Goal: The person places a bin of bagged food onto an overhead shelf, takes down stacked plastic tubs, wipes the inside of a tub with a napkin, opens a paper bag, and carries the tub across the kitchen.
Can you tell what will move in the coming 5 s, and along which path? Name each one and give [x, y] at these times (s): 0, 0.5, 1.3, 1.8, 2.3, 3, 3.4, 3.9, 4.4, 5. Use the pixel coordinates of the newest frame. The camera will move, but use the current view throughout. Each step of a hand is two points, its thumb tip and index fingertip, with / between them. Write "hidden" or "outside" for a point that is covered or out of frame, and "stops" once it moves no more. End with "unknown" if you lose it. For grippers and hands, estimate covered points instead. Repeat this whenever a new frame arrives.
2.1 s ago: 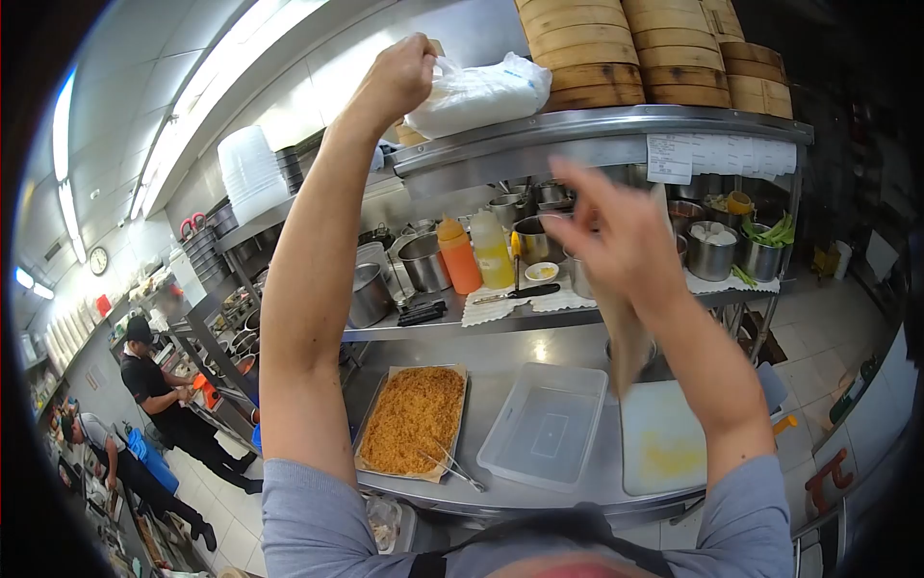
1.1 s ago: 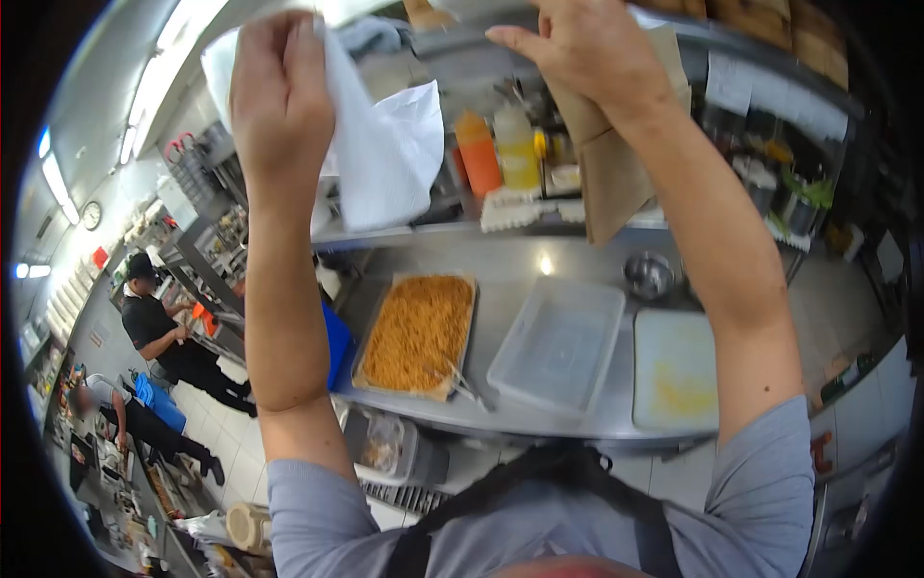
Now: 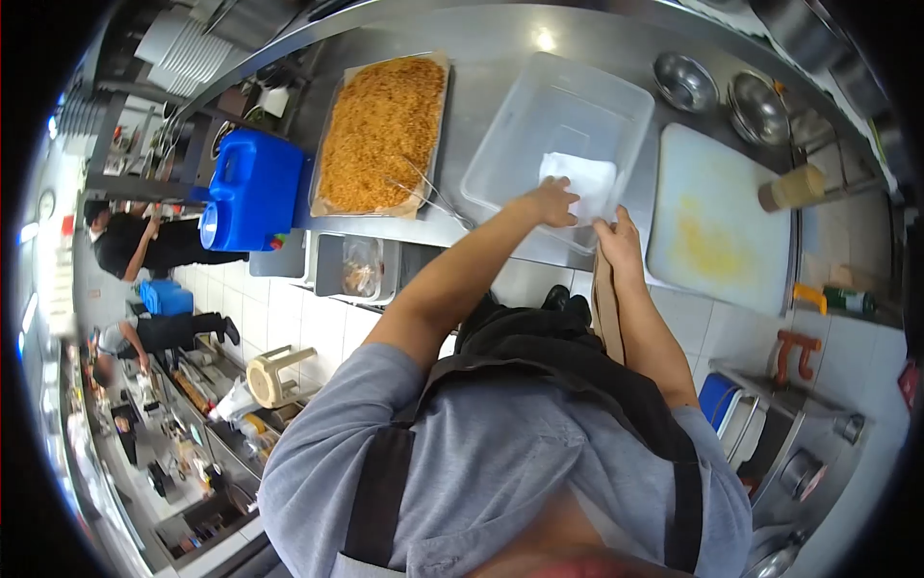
clear plastic tub: [557, 149] [518, 206] [428, 238] [439, 236] [310, 317] [244, 374] [242, 366] [244, 388] [258, 385] [258, 370]
white paper napkin: [580, 184] [533, 134] [497, 138] [462, 237] [439, 310] [263, 300] [308, 317] [274, 270] hidden hidden
folded brown paper: [606, 306] [619, 342] [601, 330] [603, 326] [479, 353] [340, 389] [347, 396] [357, 417] [372, 413] [374, 399]
left hand: [571, 217]/[576, 197] [531, 154]/[533, 134] [524, 170]/[520, 159] [566, 291]/[567, 285] [429, 321]/[431, 316] [276, 314]/[275, 306] [323, 333]/[318, 320] [284, 292]/[283, 276] [333, 363]/[334, 360] [362, 373]/[364, 369]
right hand: [594, 216]/[614, 208] [602, 273]/[610, 241] [578, 271]/[573, 231] [583, 276]/[577, 242] [444, 313]/[430, 286] [307, 353]/[289, 334] [320, 356]/[308, 330] [323, 375]/[315, 354] [341, 379]/[336, 355] [342, 364]/[334, 342]

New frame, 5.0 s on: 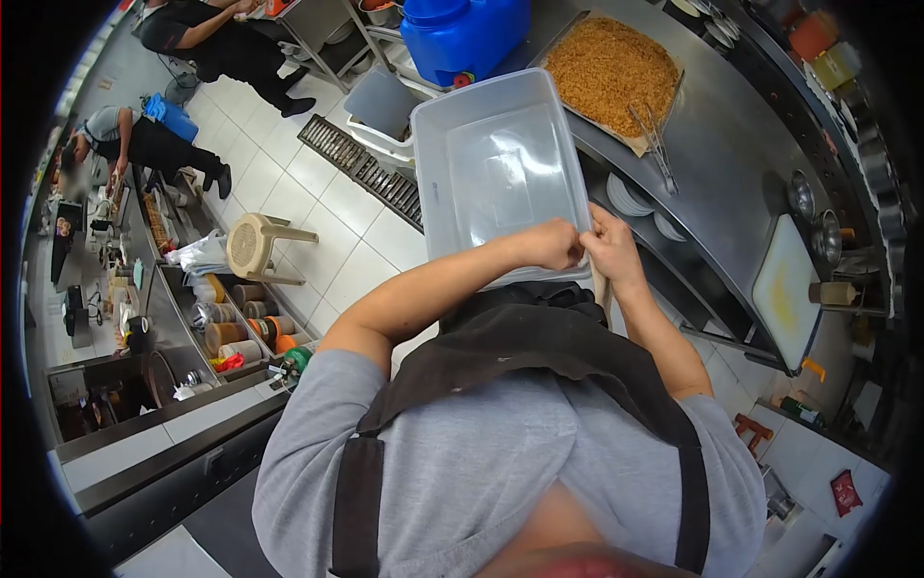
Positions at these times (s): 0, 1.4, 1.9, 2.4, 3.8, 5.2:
clear plastic tub: [500, 171] [517, 186] [512, 188] [501, 182] [499, 184] [482, 173]
folded brown paper: [601, 289] [613, 311] [607, 308] [612, 314] [603, 307] [601, 301]
left hand: [573, 258]/[574, 254] [491, 271]/[489, 266] [490, 182]/[490, 182] [504, 272]/[501, 269] [452, 143]/[446, 144] [428, 223]/[423, 226]

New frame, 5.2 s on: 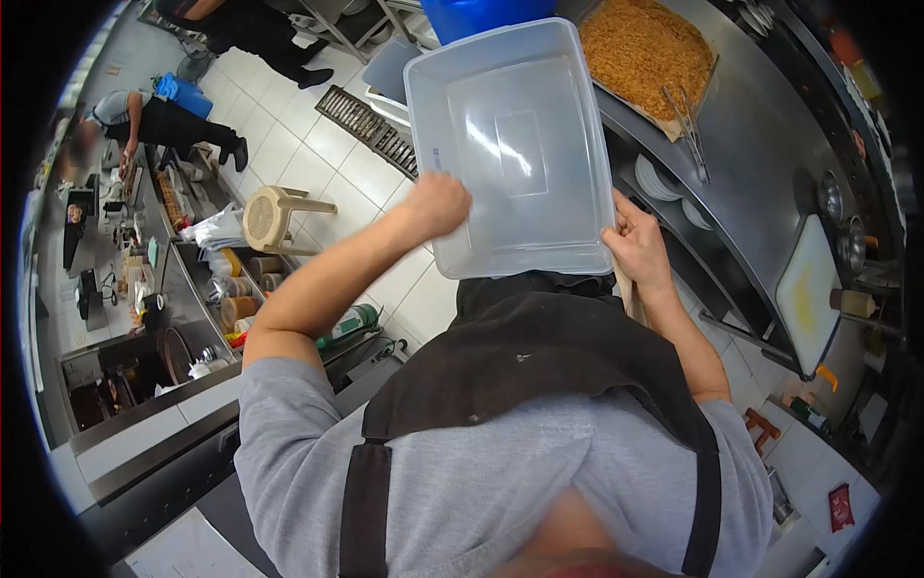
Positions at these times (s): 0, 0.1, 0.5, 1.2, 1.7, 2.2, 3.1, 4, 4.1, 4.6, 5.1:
clear plastic tub: [510, 153] [506, 157] [568, 159] [554, 154] [538, 151] [541, 156] [535, 145] [551, 155] [553, 161] [520, 157] [498, 160]
white paper napkin: hidden hidden [450, 116] [613, 253] [580, 231] [570, 67] [601, 220] [596, 246] [569, 246] hidden hidden
folded brown paper: [630, 296] [623, 294] [647, 312] [641, 304] [637, 287] [637, 294] [645, 300] [646, 292] [647, 292] [636, 296] [626, 285]
left hand: [451, 203]/[445, 205] [423, 144]/[419, 146] [445, 116]/[450, 112] [596, 265]/[595, 264] [568, 250]/[567, 249] [565, 94]/[573, 86] [603, 210]/[606, 209] [572, 255]/[583, 258] [543, 256]/[550, 261] [486, 154]/[483, 158] [442, 101]/[438, 101]
right hand: [604, 229]/[599, 185] [600, 227]/[596, 182] [641, 238]/[641, 198] [638, 239]/[639, 198] [628, 222]/[624, 181] [631, 230]/[627, 186] [631, 234]/[627, 188] [634, 239]/[628, 198] [635, 240]/[629, 200] [617, 233]/[613, 185] [604, 229]/[597, 183]

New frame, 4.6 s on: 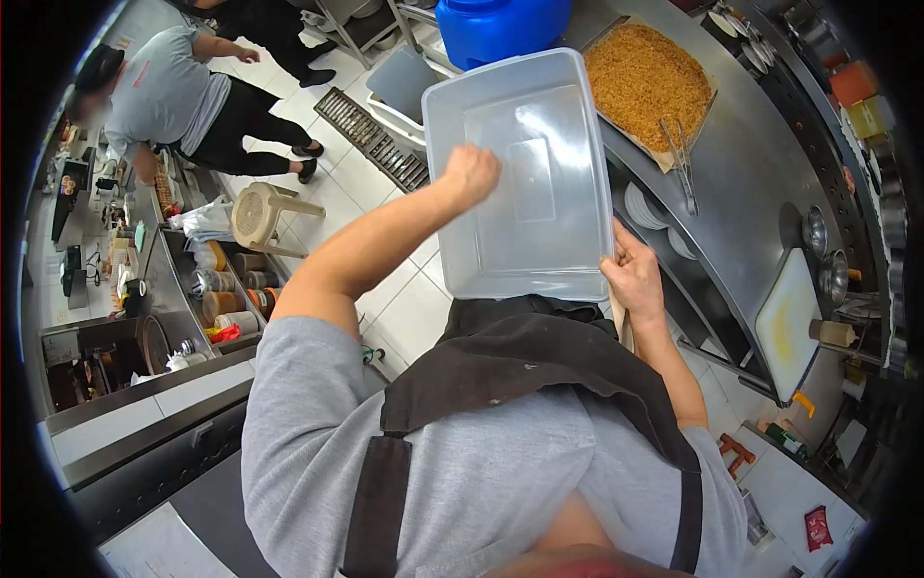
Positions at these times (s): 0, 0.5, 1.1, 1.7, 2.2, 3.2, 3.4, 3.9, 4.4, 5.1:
clear plastic tub: [520, 179] [498, 180] [472, 177] [473, 156] [489, 147] [511, 172] [505, 174] [538, 173] [551, 172] [540, 157]
white paper napkin: hidden hidden [405, 90] [493, 155] [577, 232] hidden hidden [413, 187] [416, 91] [495, 95]
folded brown paper: [621, 321] [613, 310] [601, 295] [602, 300] [603, 297] [606, 309] [602, 314] [618, 315] [628, 321] [624, 323]
left hand: [484, 173]/[480, 176] [446, 116]/[442, 116] [402, 108]/[401, 110] [510, 43]/[514, 36] [572, 228]/[581, 230] [473, 269]/[469, 265] [496, 256]/[492, 253] [397, 198]/[396, 197] [402, 102]/[400, 100] [502, 123]/[496, 122]
right hand: [608, 259]/[606, 213] [595, 255]/[592, 211] [571, 236]/[562, 195] [575, 239]/[572, 187] [585, 241]/[586, 192] [594, 253]/[595, 209] [589, 256]/[591, 208] [612, 251]/[617, 208] [625, 261]/[631, 215] [631, 255]/[636, 200]

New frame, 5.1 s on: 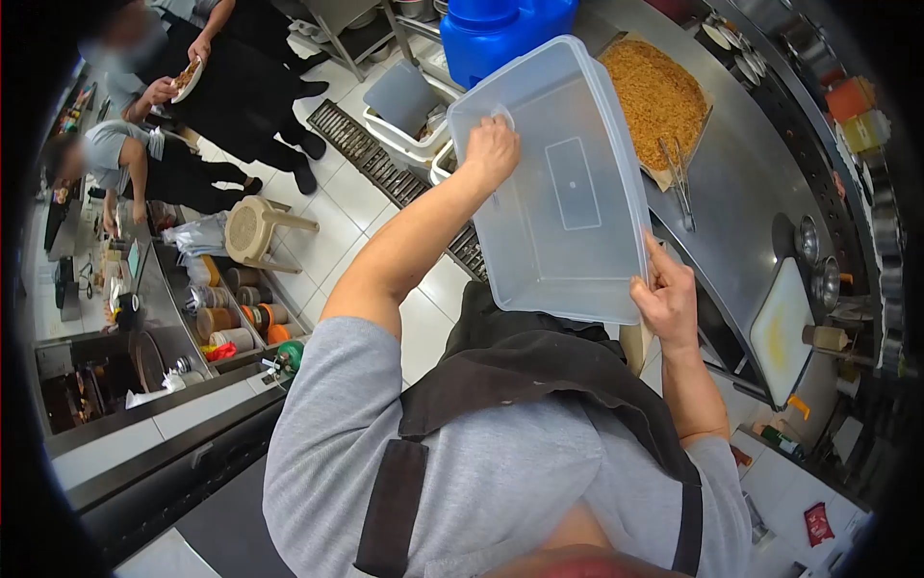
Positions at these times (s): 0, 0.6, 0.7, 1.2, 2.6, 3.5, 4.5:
clear plastic tub: [553, 185] [565, 176] [564, 178] [668, 201] [739, 257] [352, 117] [430, 173]
white paper napkin: [501, 116] [520, 286] [503, 291] [461, 270] hidden hidden hidden
folded brown paper: [634, 347] [633, 336] [633, 337] [680, 378] [694, 415] [477, 191] [517, 263]
left hand: [508, 145]/[502, 143] [514, 278]/[513, 276] [495, 283]/[498, 283] [456, 269]/[456, 268] [395, 333]/[391, 339] [398, 376]/[400, 376] [380, 225]/[387, 215]
right hand: [641, 282]/[645, 228] [639, 281]/[645, 234] [641, 276]/[647, 229] [726, 320]/[743, 282] [749, 371]/[767, 343] [451, 127]/[435, 111] [475, 187]/[475, 174]

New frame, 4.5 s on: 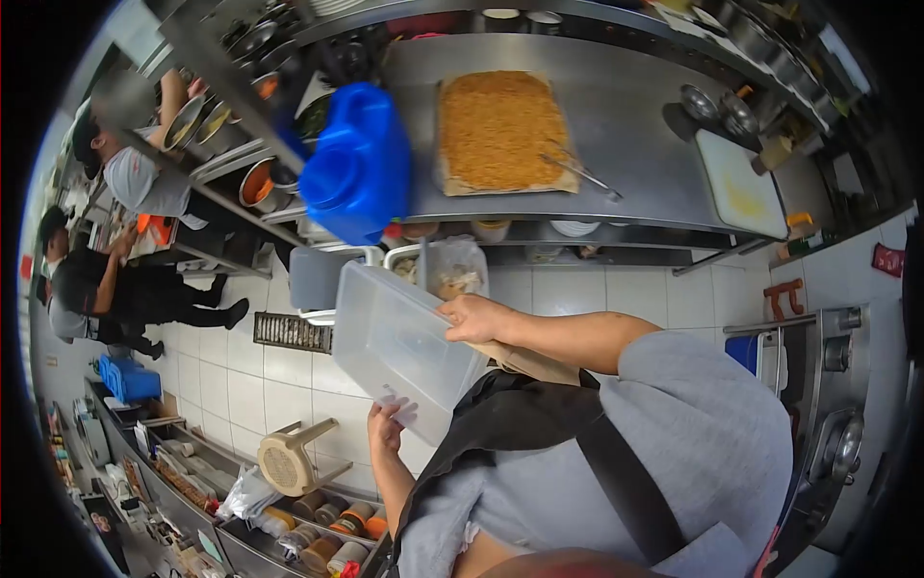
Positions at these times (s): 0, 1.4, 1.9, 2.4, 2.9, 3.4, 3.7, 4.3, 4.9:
clear plastic tub: [407, 351] [696, 172] [783, 160] stops
folded brown paper: [527, 363] [721, 279] [778, 230] [735, 205] [722, 197] [745, 199] [740, 199] [736, 190] [742, 185]
left hand: [397, 406]/[394, 393] [644, 248]/[637, 240] [762, 242]/[754, 235] [720, 204]/[713, 193] [683, 213]/[664, 202] [740, 190]/[729, 189] [725, 175]/[722, 175] [730, 185]/[718, 171] [747, 184]/[738, 177]
right hand: [450, 337]/[439, 324] [721, 213]/[720, 213] [772, 189]/[768, 180] [764, 203]/[757, 193] [758, 197]/[749, 199] [763, 178]/[752, 179] [760, 169]/[756, 163] [749, 185]/[740, 167] [756, 185]/[749, 167]

